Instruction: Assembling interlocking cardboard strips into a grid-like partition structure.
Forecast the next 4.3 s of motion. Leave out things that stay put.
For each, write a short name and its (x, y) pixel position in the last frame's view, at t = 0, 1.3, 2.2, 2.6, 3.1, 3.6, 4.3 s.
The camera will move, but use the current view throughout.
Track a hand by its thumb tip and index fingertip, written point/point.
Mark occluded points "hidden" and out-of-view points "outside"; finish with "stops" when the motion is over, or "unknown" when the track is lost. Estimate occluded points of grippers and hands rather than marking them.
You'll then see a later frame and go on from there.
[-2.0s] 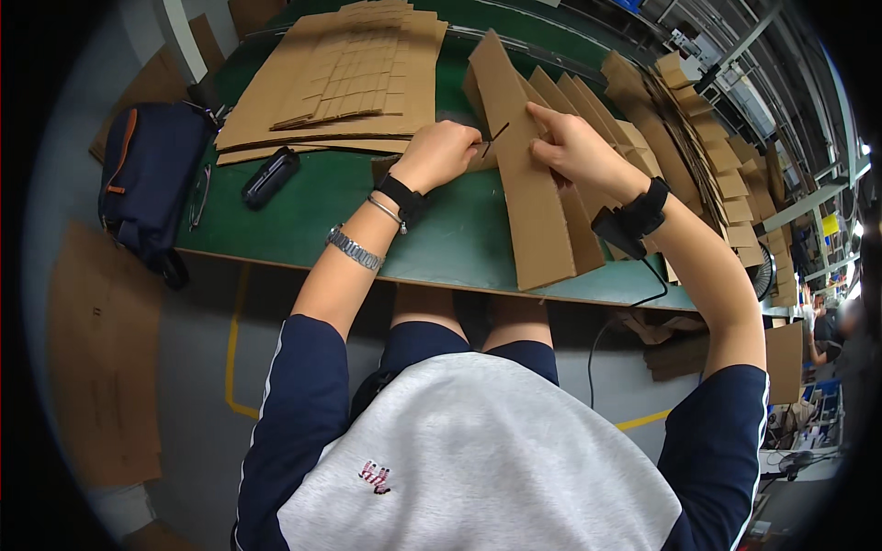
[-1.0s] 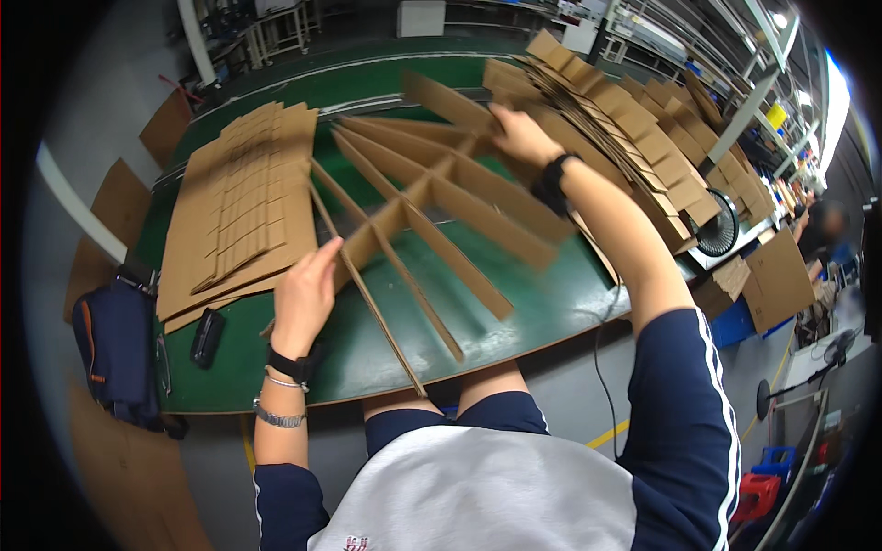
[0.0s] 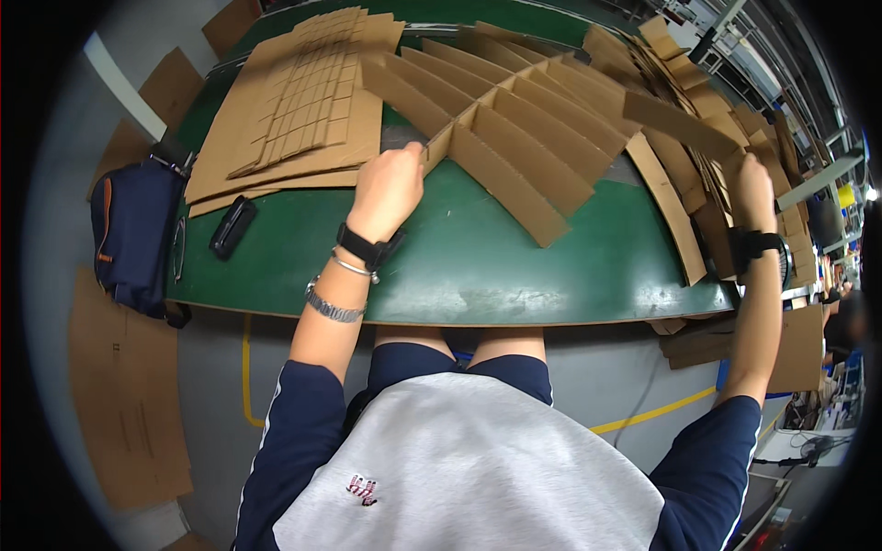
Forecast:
cardboard partition assembly: (493, 96) (512, 87) (530, 101) (525, 110) (535, 108) (528, 111) (532, 116)
single-slot cardboard strip: (458, 141) (471, 129) (504, 149) (504, 144) (514, 133) (510, 141) (515, 148)
single-slot cardboard strip: (696, 135) (455, 164) (481, 180) (485, 169) stops
single-slot cardboard strip: (664, 193) (664, 193) (665, 187) (711, 133) (487, 174) (482, 191) (482, 198)
left hand: (417, 168)/(412, 162) (444, 170)/(438, 165) (456, 194)/(457, 154) (460, 192)/(458, 190) (460, 201)/(456, 193) (471, 213)/(465, 206) (470, 218)/(466, 211)
right hand: (742, 164)/(746, 167) (484, 162)/(449, 128) (662, 199)/(670, 201) (740, 158)/(741, 162) (521, 171)/(499, 129) (530, 200)/(492, 156) (522, 204)/(482, 166)

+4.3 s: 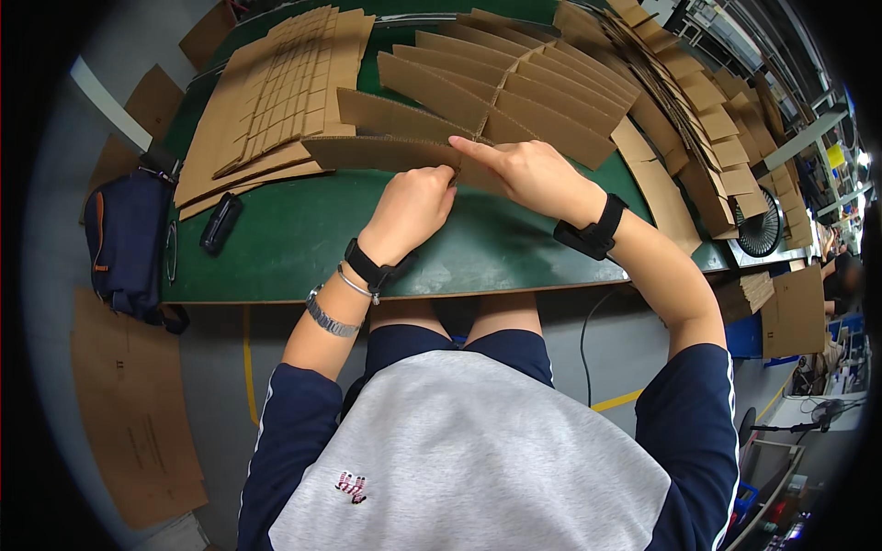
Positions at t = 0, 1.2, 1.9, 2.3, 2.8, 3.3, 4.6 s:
cardboard partition assembly: (503, 85) (471, 84) (413, 108) (423, 67) (749, 104) (725, 111) (723, 84)
single-slot cardboard strip: (489, 118) (438, 96) (342, 137) (342, 63) hidden hidden hidden
single-slot cardboard strip: (466, 138) (413, 119) (309, 139) (309, 55) hidden hidden hidden
single-slot cardboard strip: (455, 160) (388, 135) (284, 130) (319, 19) hidden hidden hidden
single-slot cardboard strip: (656, 182) (656, 182) (656, 182) (656, 182) (656, 182) (656, 182) (648, 143)
left hand: (451, 190)/(446, 183) (355, 140)/(357, 131) (258, 126)/(253, 119) (219, 27)/(202, 42) outside (719, 63)/(693, 43) (284, 114)/(254, 127)
right hand: (501, 171)/(457, 136) (561, 114)/(553, 79) (522, 108)/(524, 89) (559, 68)/(556, 57) (799, 116)/(801, 120) (744, 155)/(744, 158) (664, 209)/(675, 194)

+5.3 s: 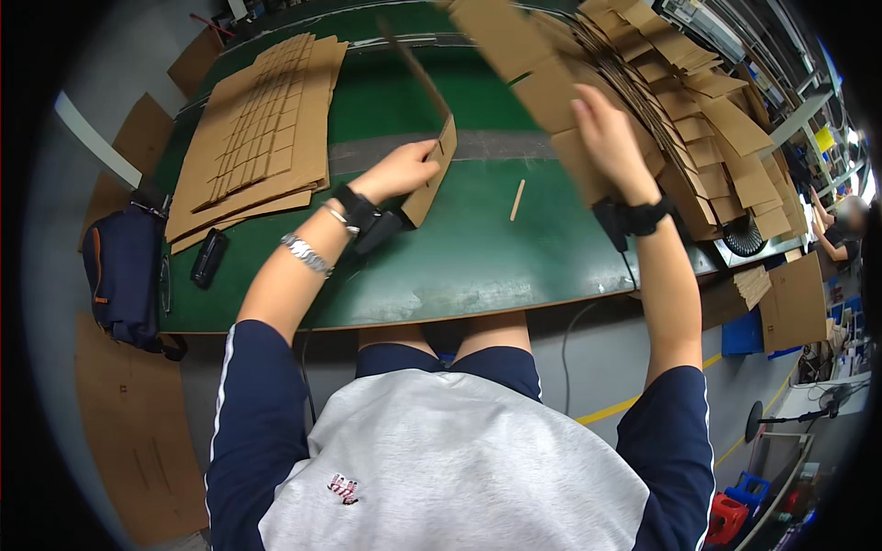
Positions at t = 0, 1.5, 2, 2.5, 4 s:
long multi-slot cardboard strip: (438, 149) (416, 132) (411, 158) (411, 163) (405, 188)
single-slot cardboard strip: (544, 85) (569, 106) (573, 140) (555, 154) (496, 95)
single-slot cardboard strip: hidden hidden (616, 151) (616, 151) (546, 119)
left hand: (433, 174)/(442, 150) (465, 127)/(484, 114) (501, 146)/(529, 135) (504, 156)/(528, 134) (481, 151)/(503, 134)
right hand: (577, 102)/(574, 89) (584, 127)/(588, 119) (592, 172)/(596, 129) (567, 168)/(566, 141) (573, 144)/(568, 106)

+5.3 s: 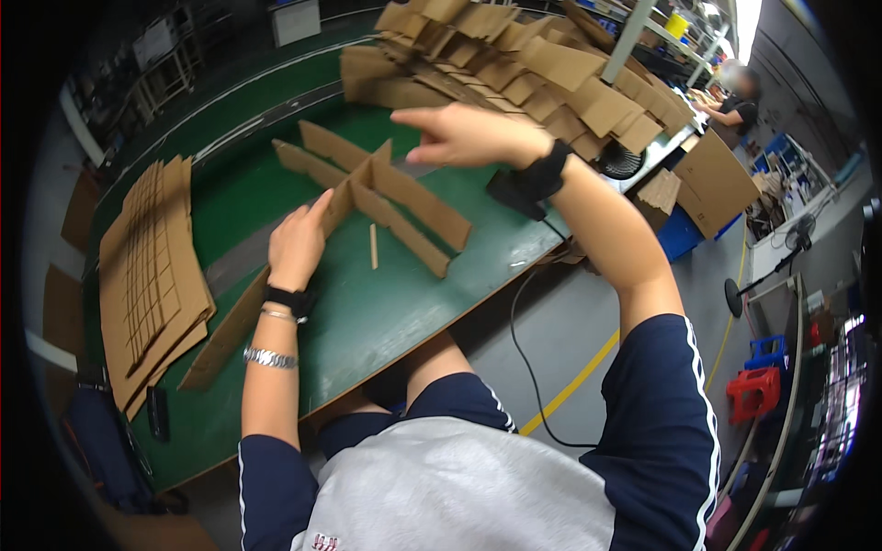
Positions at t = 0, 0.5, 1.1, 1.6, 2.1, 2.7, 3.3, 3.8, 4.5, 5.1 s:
long multi-slot cardboard strip: (283, 262) (308, 238) (311, 252) (299, 275) (302, 268) (291, 271) (303, 257) (301, 261) (272, 261) (250, 301)
single-slot cardboard strip: (382, 176) (375, 186) (346, 211) (331, 231) (333, 226) (333, 230) (344, 210) (342, 219) (348, 185) (337, 183)
single-slot cardboard strip: (358, 196) (354, 199) (345, 216) (334, 233) (333, 229) (324, 232) (336, 219) (334, 226) (332, 205) (318, 210)
stack of cardboard strips: hidden hidden (556, 94) (548, 100) (549, 87) (584, 64) (563, 86) (591, 54) (488, 14) (419, 200)
left hand: (312, 223)/(329, 192) (305, 237)/(317, 202) (300, 261)/(296, 232) (293, 276)/(291, 265) (294, 274)/(292, 265) (284, 275)/(281, 262) (298, 260)/(297, 245) (294, 267)/(292, 252) (284, 245)/(289, 223) (279, 243)/(283, 225)
right hand: (412, 159)/(396, 115) (644, 60)/(637, 61) (593, 103)/(604, 109) (574, 119)/(592, 125) (567, 115)/(588, 110) (591, 78)/(584, 86) (584, 122)/(589, 110) (595, 79)/(589, 85) outside (465, 202)/(478, 164)

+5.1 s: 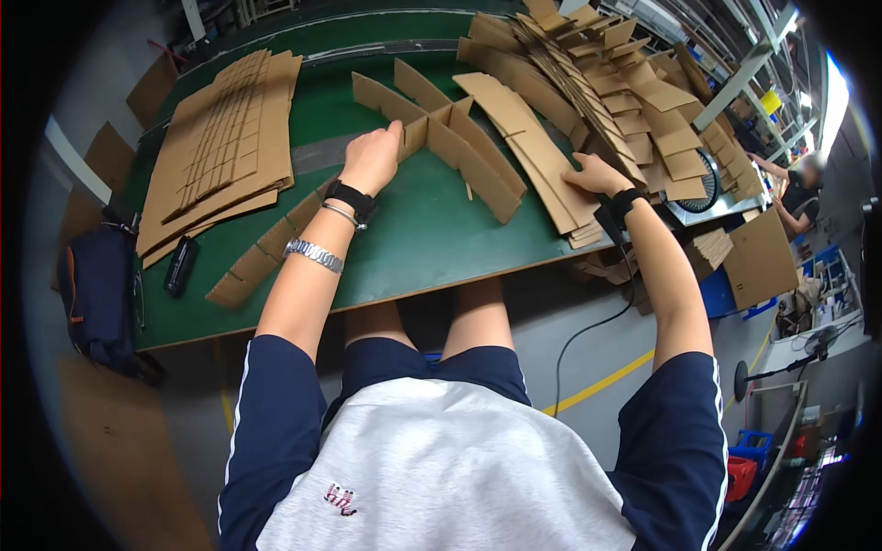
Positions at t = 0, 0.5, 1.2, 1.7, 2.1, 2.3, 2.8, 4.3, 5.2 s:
single-slot cardboard strip: (455, 117) (453, 112) (445, 109) (438, 107) (444, 107) (445, 109) (446, 111) (452, 116) (460, 127)
single-slot cardboard strip: (430, 134) (436, 135) (365, 101) (398, 108) (424, 115) (425, 117) (428, 122) (426, 126) (438, 147)
stack of cardboard strips: (535, 149) (500, 116) stops
single-slot cardboard strip: hidden (530, 132) (421, 120) (424, 140) (423, 144) (424, 144) (424, 146) (422, 151) (411, 168)
left hand: (381, 149)/(390, 135) (391, 154)/(395, 149) (398, 156)/(402, 148) (388, 165)/(401, 141) (383, 161)/(399, 141) (382, 162)/(399, 141) (386, 164)/(403, 145) (398, 162)/(403, 153) (393, 162)/(403, 141)
right hand: (555, 176)/(573, 151) (554, 162)/(568, 145) (460, 145)/(446, 95) (464, 157)/(439, 116) (449, 157)/(426, 122) (455, 153)/(431, 121) (461, 161)/(436, 130) (467, 159)/(438, 131) (502, 115)/(509, 93)

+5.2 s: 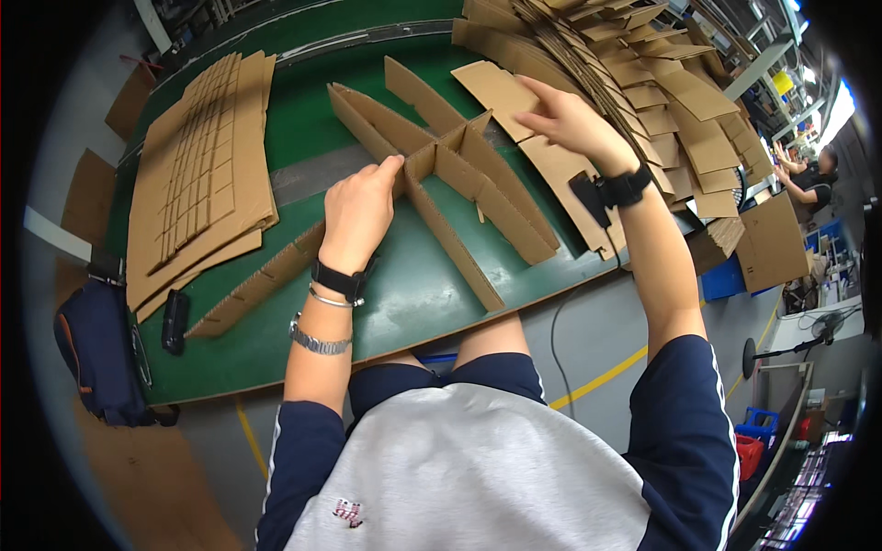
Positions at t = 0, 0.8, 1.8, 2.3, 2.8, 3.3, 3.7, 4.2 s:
long multi-slot cardboard strip: (324, 231) (218, 428) (312, 239) (311, 248) (313, 249) (330, 219) (319, 231) (317, 237)
single-slot cardboard strip: (466, 134) (268, 384) (447, 113) (453, 123) (459, 123) (464, 126) (469, 122) (463, 118)
single-slot cardboard strip: (441, 158) (263, 396) (412, 150) (424, 136) (429, 135) (438, 140) (441, 138) (397, 100)
single-slot cardboard strip: (411, 186) (250, 402) (340, 139) (365, 142) (390, 146) (405, 156) (412, 151) hidden
single-slot cardboard strip: (540, 141) (513, 95) (372, 191) (367, 198) (382, 203) (373, 188) (381, 187) hidden
single-slot cardboard strip: hidden (534, 142) (534, 142) (534, 142) (534, 142) (544, 137) (542, 114) (340, 173)
left hand: (390, 181)/(398, 155) (290, 512)/(310, 535) (360, 194)/(363, 181) (359, 203)/(368, 186) (360, 204)/(368, 183) (352, 188)/(358, 172) (337, 215)/(327, 195) (340, 204)/(335, 199)
right hand: (514, 117)/(519, 88) (544, 105)/(557, 86) (417, 169)/(393, 120) (420, 195)/(384, 158) (408, 186)/(375, 156) (543, 173)/(560, 147) (545, 141)/(570, 118) (380, 208)/(381, 115)

